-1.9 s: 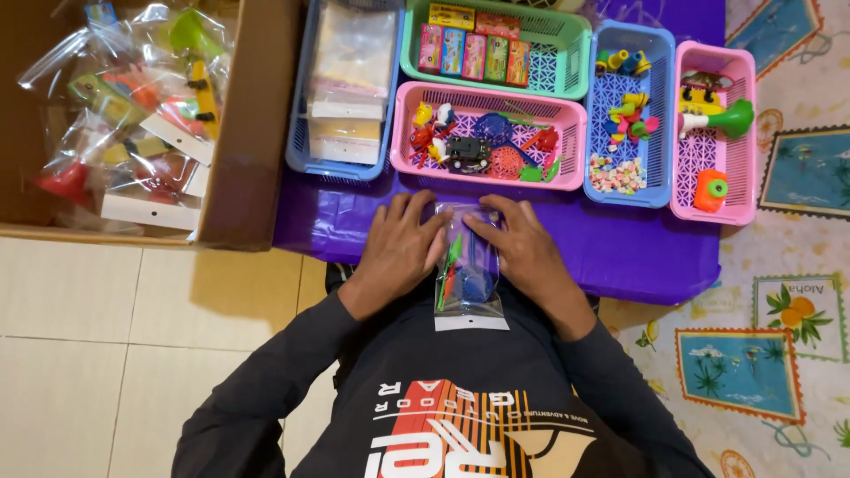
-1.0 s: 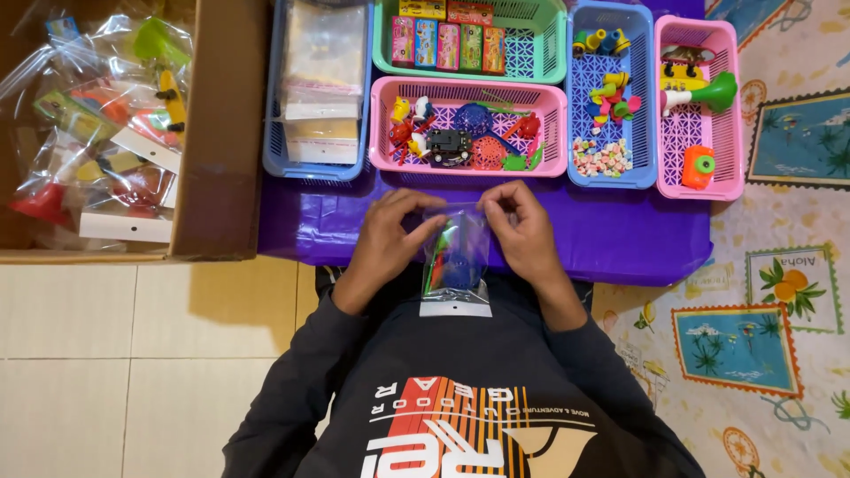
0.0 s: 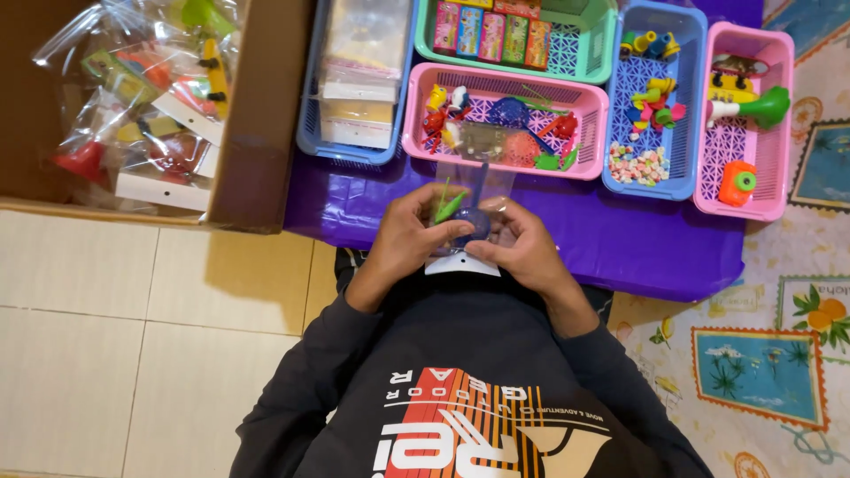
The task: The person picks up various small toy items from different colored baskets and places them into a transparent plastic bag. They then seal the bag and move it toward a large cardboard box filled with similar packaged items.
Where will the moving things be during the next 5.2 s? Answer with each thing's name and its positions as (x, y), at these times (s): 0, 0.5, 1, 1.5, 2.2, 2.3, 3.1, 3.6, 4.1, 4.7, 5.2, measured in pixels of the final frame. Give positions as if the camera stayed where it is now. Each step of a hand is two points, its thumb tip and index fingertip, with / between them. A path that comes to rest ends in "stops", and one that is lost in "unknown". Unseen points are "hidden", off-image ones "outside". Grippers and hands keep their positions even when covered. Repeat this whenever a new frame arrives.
clear bag with white header containing blue toy racket: (467, 212) (403, 187) (125, 73) (159, 172) stops
left hand: (473, 228)/(464, 189) (233, 171)/(194, 142) (261, 186)/(227, 202) (260, 184)/(224, 203) (332, 157)/(331, 134) (338, 156)/(336, 134) (342, 104)/(339, 101) (346, 97)/(340, 96) (350, 102)/(345, 100) (332, 134)/(351, 117) (338, 87)/(348, 85)
right hand: (468, 248)/(476, 210) (413, 200)/(392, 158) (117, 74)/(136, 51) (249, 38)/(236, 36) (368, 130)/(369, 110) (365, 117)/(375, 119) (365, 98)/(372, 97) (366, 128)/(367, 122) (371, 118)/(375, 121) (378, 82)/(366, 69) (366, 81)/(372, 85)

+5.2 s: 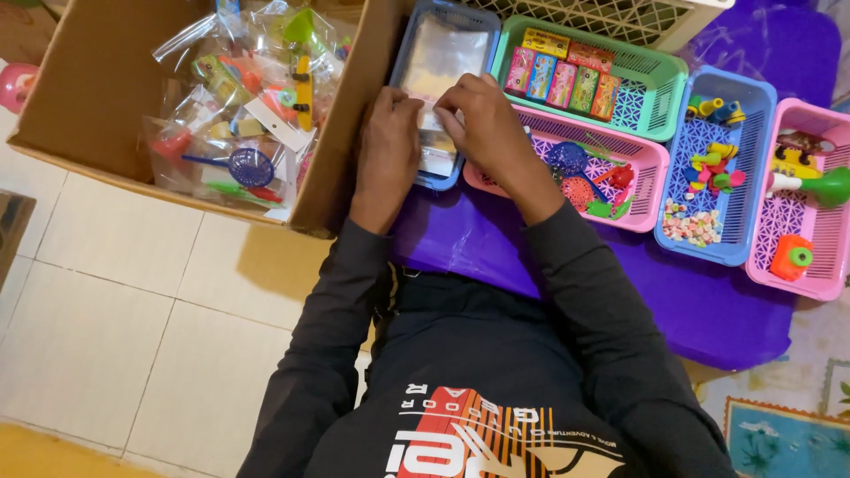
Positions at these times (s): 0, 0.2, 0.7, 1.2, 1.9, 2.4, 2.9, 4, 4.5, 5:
small clear plastic bag: hidden hidden (437, 100) (442, 92) (441, 97) (484, 123) (536, 170) (582, 187) (562, 197) (565, 196)
left hand: (412, 114)/(420, 113) (426, 106)/(419, 119) (427, 112)/(425, 100) (424, 84)/(428, 83) (421, 87)/(429, 80) (499, 137)/(488, 100) (526, 175)/(515, 163) (563, 190)/(512, 120) (561, 185)/(534, 132) (578, 203)/(539, 140)
right hand: (437, 111)/(442, 115) (440, 115)/(446, 104) (450, 107)/(450, 111) (440, 98)/(445, 92) (448, 141)/(447, 128) (515, 115)/(499, 132) (554, 178)/(562, 168) (600, 218)/(571, 198) (549, 241)/(537, 201) (542, 239)/(543, 200)

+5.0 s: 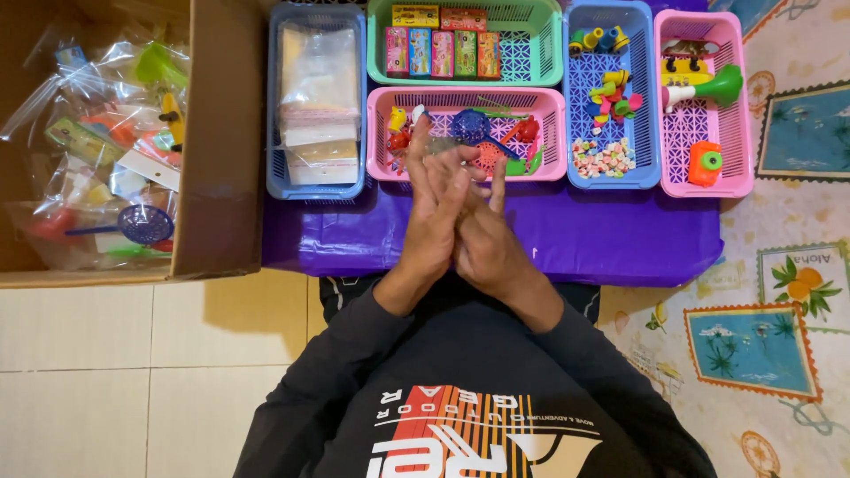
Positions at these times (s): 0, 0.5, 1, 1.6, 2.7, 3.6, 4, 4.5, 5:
small clear plastic bag: (454, 170) (448, 184) (446, 189) (455, 201) (495, 227) (512, 226) (526, 226) (585, 231) (585, 231)
left hand: (464, 174)/(417, 121) (440, 172)/(408, 122) (437, 169)/(420, 129) (434, 168)/(417, 135) (474, 257)/(467, 198) (489, 268)/(482, 202) (502, 252)/(499, 195) (445, 123)/(503, 102) (512, 133)/(549, 129)
right hand: (447, 218)/(431, 180) (440, 237)/(423, 202) (440, 239)/(420, 205) (444, 237)/(430, 215) (498, 258)/(507, 224) (525, 245)/(538, 243) (532, 232)/(536, 238) (596, 164)/(602, 155) (592, 160)/(601, 163)

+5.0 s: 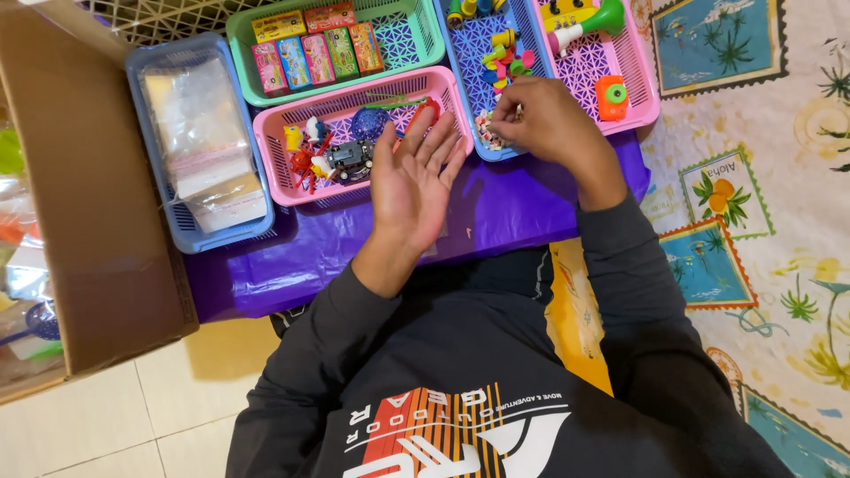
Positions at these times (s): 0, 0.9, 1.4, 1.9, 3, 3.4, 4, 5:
handful of tiny colorful beads: hidden (446, 150) (444, 152) (442, 155) (443, 160) (444, 165) (445, 164) (437, 169)
left hand: (392, 125)/(436, 108) (406, 129)/(453, 114) (408, 133)/(452, 117) (410, 138)/(450, 123) (412, 141)/(457, 123) (413, 146)/(456, 125) (414, 143)/(459, 126) (413, 144)/(451, 125)
right hand: (494, 125)/(503, 126) (495, 117)/(510, 111) (489, 100)/(484, 91) (493, 109)/(496, 105) (499, 117)/(511, 121) (472, 121)/(467, 107) (512, 116)/(513, 115) (508, 100)/(507, 102)

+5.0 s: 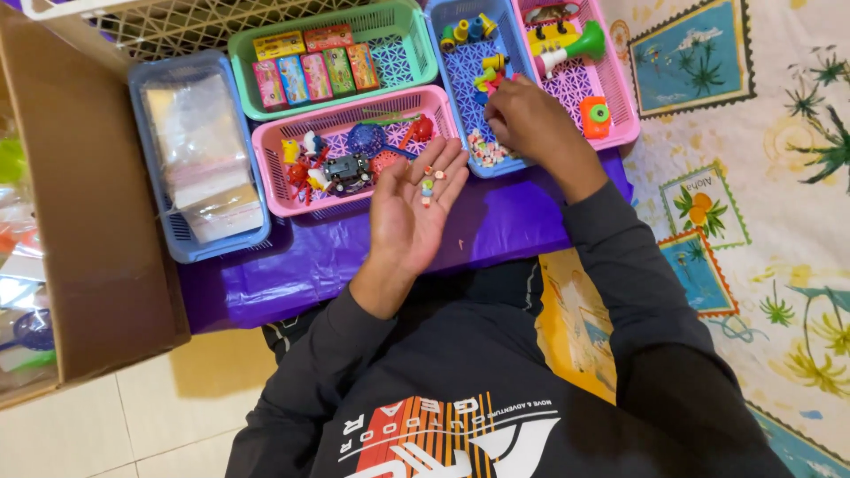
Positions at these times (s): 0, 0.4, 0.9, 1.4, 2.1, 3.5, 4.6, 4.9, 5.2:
small clear plastic bag: hidden hidden hidden hidden hidden (384, 254) (391, 238) (401, 246) (406, 251)
handful of tiny colorful beads: (430, 183) (431, 186) (437, 186) (437, 185) (449, 191) hidden hidden hidden hidden
left hand: (407, 159)/(443, 142) (410, 160)/(446, 142) (420, 160)/(455, 146) (418, 160)/(455, 145) (433, 160)/(472, 148) (471, 205)/(478, 160) (407, 275)/(376, 199) (417, 282)/(389, 198) (422, 281)/(412, 210)
right hand: (497, 119)/(496, 121) (455, 143)/(446, 135) (515, 122)/(517, 126) (509, 129)/(515, 133) (537, 121)/(542, 130) (461, 199)/(435, 192) (411, 241)/(398, 233) (416, 241)/(412, 241) (419, 246)/(412, 245)

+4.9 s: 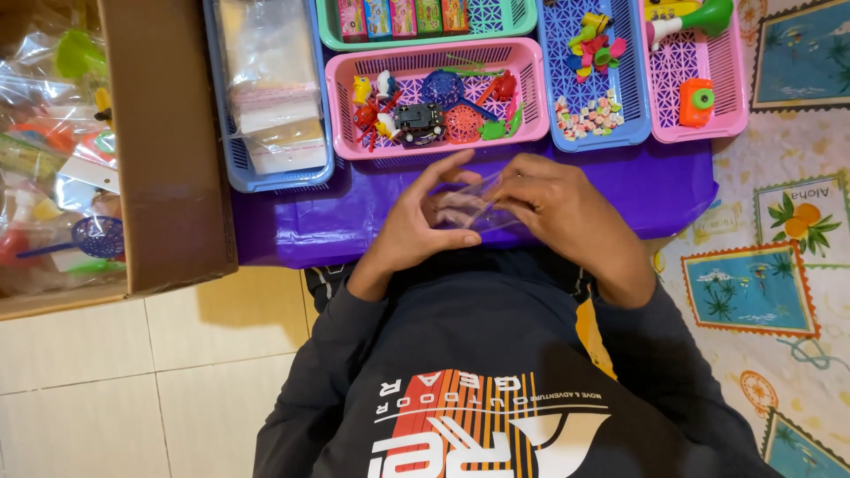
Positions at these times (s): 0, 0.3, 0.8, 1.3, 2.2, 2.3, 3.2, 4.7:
small clear plastic bag: (471, 206) (476, 212) (476, 218) (486, 210) (483, 162) (481, 164) (473, 169) (473, 212)
handful of tiny colorful beads: hidden hidden (470, 223) (475, 210) (478, 169) (477, 171) (472, 189) (476, 245)
left hand: (481, 246)/(465, 152) (486, 247)/(485, 169) (489, 254)/(496, 193) (497, 241)/(500, 182) (470, 191)/(474, 129) (466, 194)/(473, 134) (452, 174)/(468, 161) (450, 231)/(446, 192)
right hand: (492, 203)/(489, 202) (496, 209)/(490, 206) (496, 217)/(486, 212) (519, 179)/(487, 181) (500, 179)/(505, 179) (498, 180)/(503, 179) (506, 187)/(507, 173) (505, 239)/(514, 214)

